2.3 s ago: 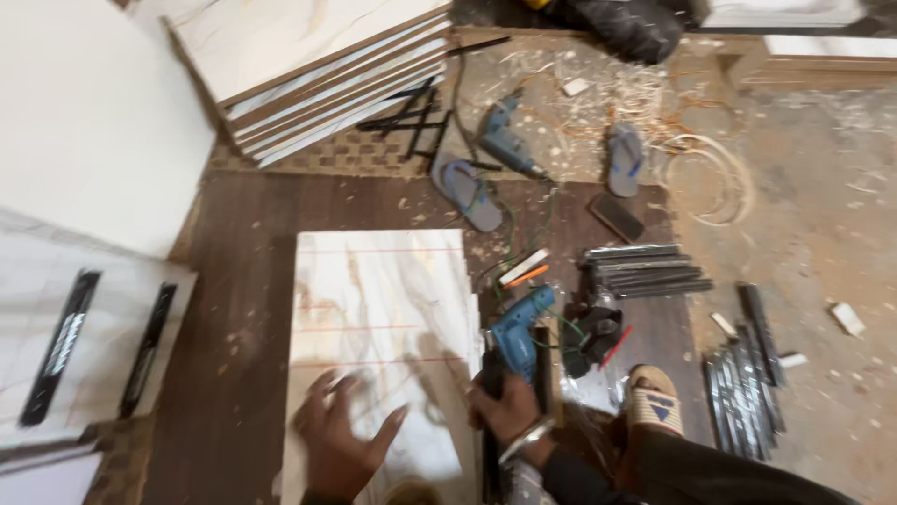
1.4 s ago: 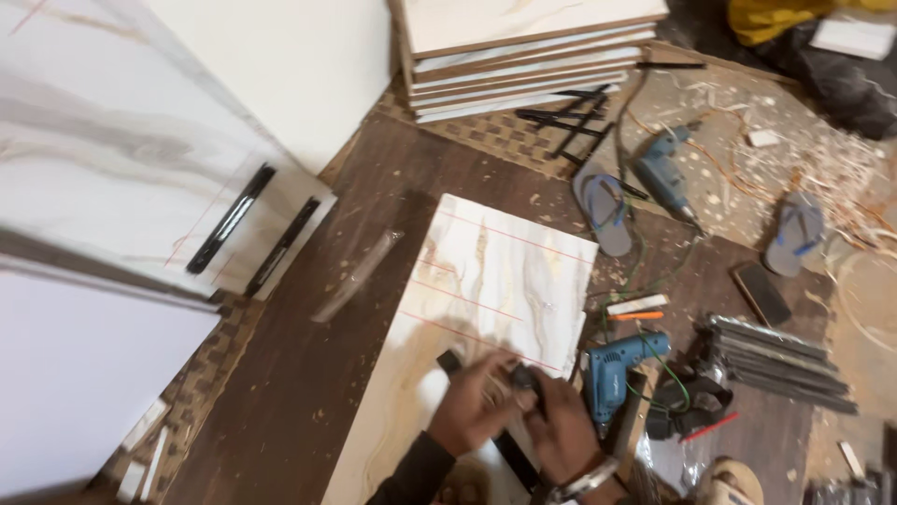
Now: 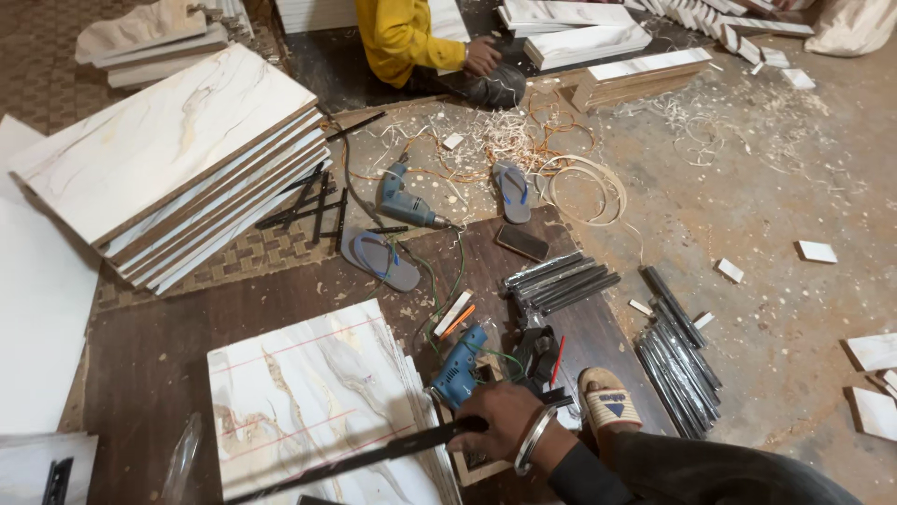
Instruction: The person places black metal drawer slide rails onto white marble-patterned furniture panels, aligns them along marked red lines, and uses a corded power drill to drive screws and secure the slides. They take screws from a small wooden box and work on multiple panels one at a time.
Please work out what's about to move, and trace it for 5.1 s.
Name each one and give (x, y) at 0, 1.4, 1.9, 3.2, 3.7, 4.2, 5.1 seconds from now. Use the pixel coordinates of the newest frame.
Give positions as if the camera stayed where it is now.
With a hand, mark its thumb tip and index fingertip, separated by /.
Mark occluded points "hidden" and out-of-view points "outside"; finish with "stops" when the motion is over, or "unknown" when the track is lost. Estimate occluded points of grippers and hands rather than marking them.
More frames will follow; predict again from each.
black drawer slide: (455, 432) (516, 353) (419, 378) outside stops
black drawer slide: (320, 501) (320, 501) outside outside outside (316, 488) (436, 416)
thin black inner slide rail: (287, 484) (351, 205) (361, 192) stops
thin black inner slide rail: hidden hidden hidden hidden outside outside (318, 497)
left hand: (279, 490)/(259, 481) (278, 261)/(268, 233) outside outside outside outside outside/(318, 497)
right hand: (454, 449)/(465, 423) (524, 370)/(533, 348) (441, 435)/(455, 425) outside/(412, 475) (429, 415)/(441, 393) (446, 405)/(436, 375) (452, 446)/(442, 415)

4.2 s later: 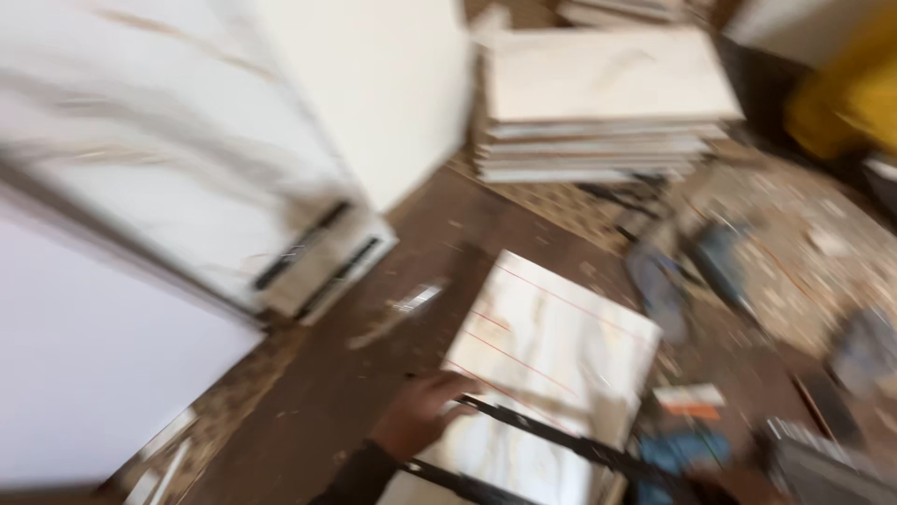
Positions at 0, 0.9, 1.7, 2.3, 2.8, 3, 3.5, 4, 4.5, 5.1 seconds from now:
black drawer slide: (617, 460) outside outside outside (651, 471) (610, 499) (551, 495) (725, 430) (709, 396) (856, 486)
thin black inner slide rail: (469, 401) (531, 439) (524, 428) hidden hidden hidden hidden hidden hidden hidden
left hand: (475, 411)/(471, 396) (530, 447)/(535, 441) (544, 445)/(549, 446) (571, 412)/(575, 410) (599, 421)/(597, 383) (539, 420)/(557, 408) (542, 453)/(543, 451) (527, 407)/(529, 404) (537, 463)/(537, 459) (530, 414)/(532, 405)
right hand: (683, 492)/(693, 457) outside/(675, 496) outside/(684, 487) outside (653, 501)/(659, 479) (590, 495)/(590, 487) outside/(550, 455) (716, 448)/(731, 443) (700, 397)/(686, 378) (790, 474)/(819, 468)

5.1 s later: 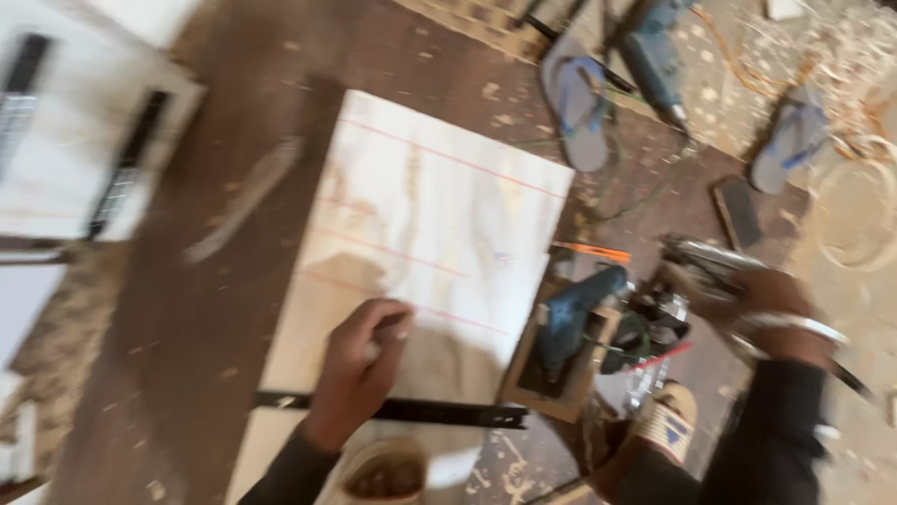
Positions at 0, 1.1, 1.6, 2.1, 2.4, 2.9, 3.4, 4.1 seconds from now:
black drawer slide: (750, 302) (477, 301) (462, 285) (407, 268) (411, 273) (415, 275) (403, 275) (401, 275)
small white wooden spacer strip: hidden (355, 245) (320, 227) (319, 223) (319, 223) (317, 227) stops
left hand: (403, 327)/(407, 312) (343, 282)/(335, 259) (318, 247)/(302, 221) (328, 235)/(316, 224) (326, 237)/(314, 223) (323, 241)/(312, 230) (312, 245)/(302, 228) (314, 247)/(307, 229)
right hand: (690, 301)/(719, 286) (472, 309)/(476, 281) (455, 301)/(465, 272) (399, 279)/(397, 248) (401, 291)/(420, 245) (439, 296)/(440, 270) (432, 298)/(438, 273) (431, 303)/(435, 271)

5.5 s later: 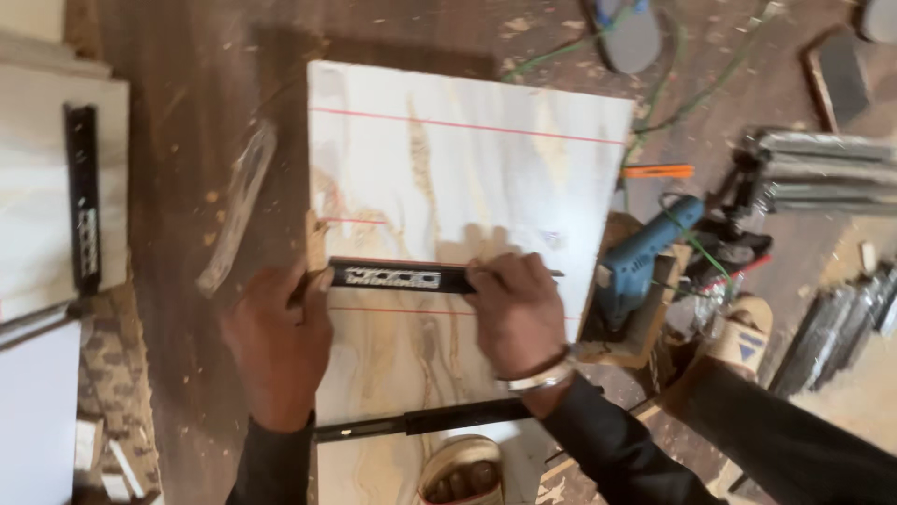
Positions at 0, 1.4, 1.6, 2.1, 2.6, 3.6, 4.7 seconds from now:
black drawer slide: (442, 278) (441, 260) (442, 257) (448, 260) (442, 261) (447, 267) (442, 273)
small white wooden spacer strip: (315, 245) (319, 222) (267, 278) (293, 311) stops
left hand: (322, 276)/(310, 265) (324, 253)/(317, 251) (238, 258)/(236, 257) (436, 283)/(447, 266) (425, 283)/(430, 282) (432, 282)/(443, 278) (444, 289)/(441, 282)
right hand: (472, 284)/(475, 271) (464, 276)/(471, 259) (463, 275)/(472, 257) (461, 267)/(469, 251) (460, 272)/(470, 261) (498, 297)/(518, 235) (592, 309)/(660, 255)

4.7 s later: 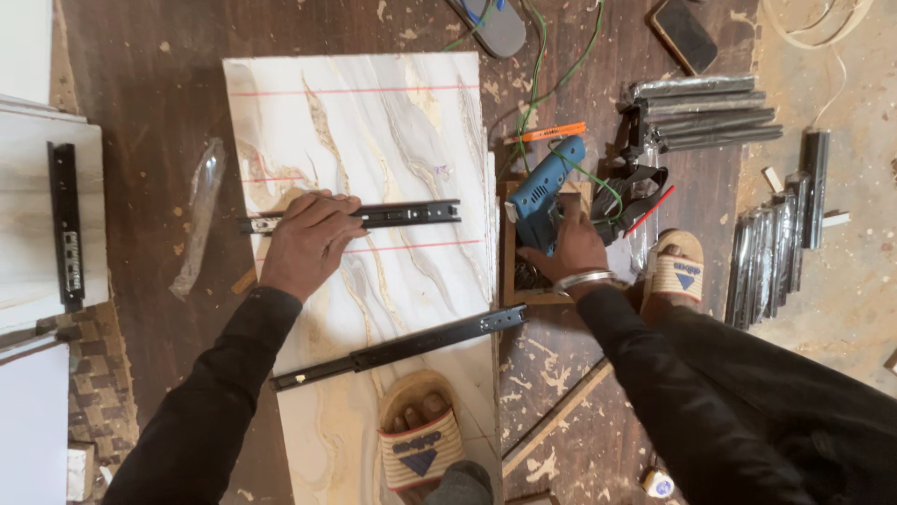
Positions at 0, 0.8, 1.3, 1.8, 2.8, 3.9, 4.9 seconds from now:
blue corded power drill: (542, 194) (631, 230) (616, 266) (601, 265) (627, 276) (565, 247) (565, 247)
right hand: (517, 253)/(561, 194) (635, 214)/(628, 226) (598, 245)/(587, 275) (585, 240)/(608, 213) (607, 230)/(631, 213) (521, 209)/(523, 208) (519, 203)/(520, 208)

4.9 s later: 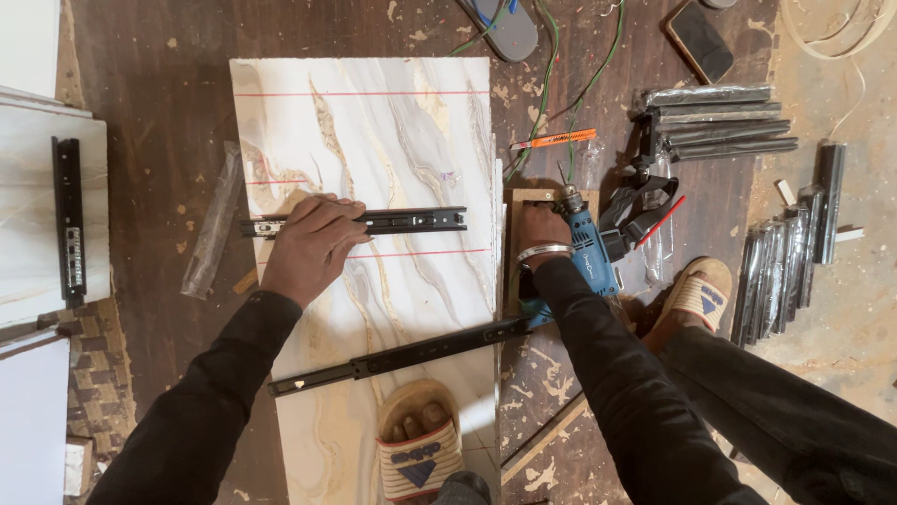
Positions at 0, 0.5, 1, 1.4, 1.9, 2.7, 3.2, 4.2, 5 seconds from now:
blue corded power drill: (586, 255) (586, 255) (586, 255) (586, 255) (586, 255) (586, 255) (586, 255) (576, 264) (614, 249)
right hand: (526, 210)/(526, 215) (585, 158)/(587, 151) (558, 143)/(553, 134) (552, 145)/(552, 139) (558, 145)/(556, 137) (552, 148)/(560, 151) (554, 165)/(577, 149) (560, 277)/(578, 272) (613, 275)/(599, 252)

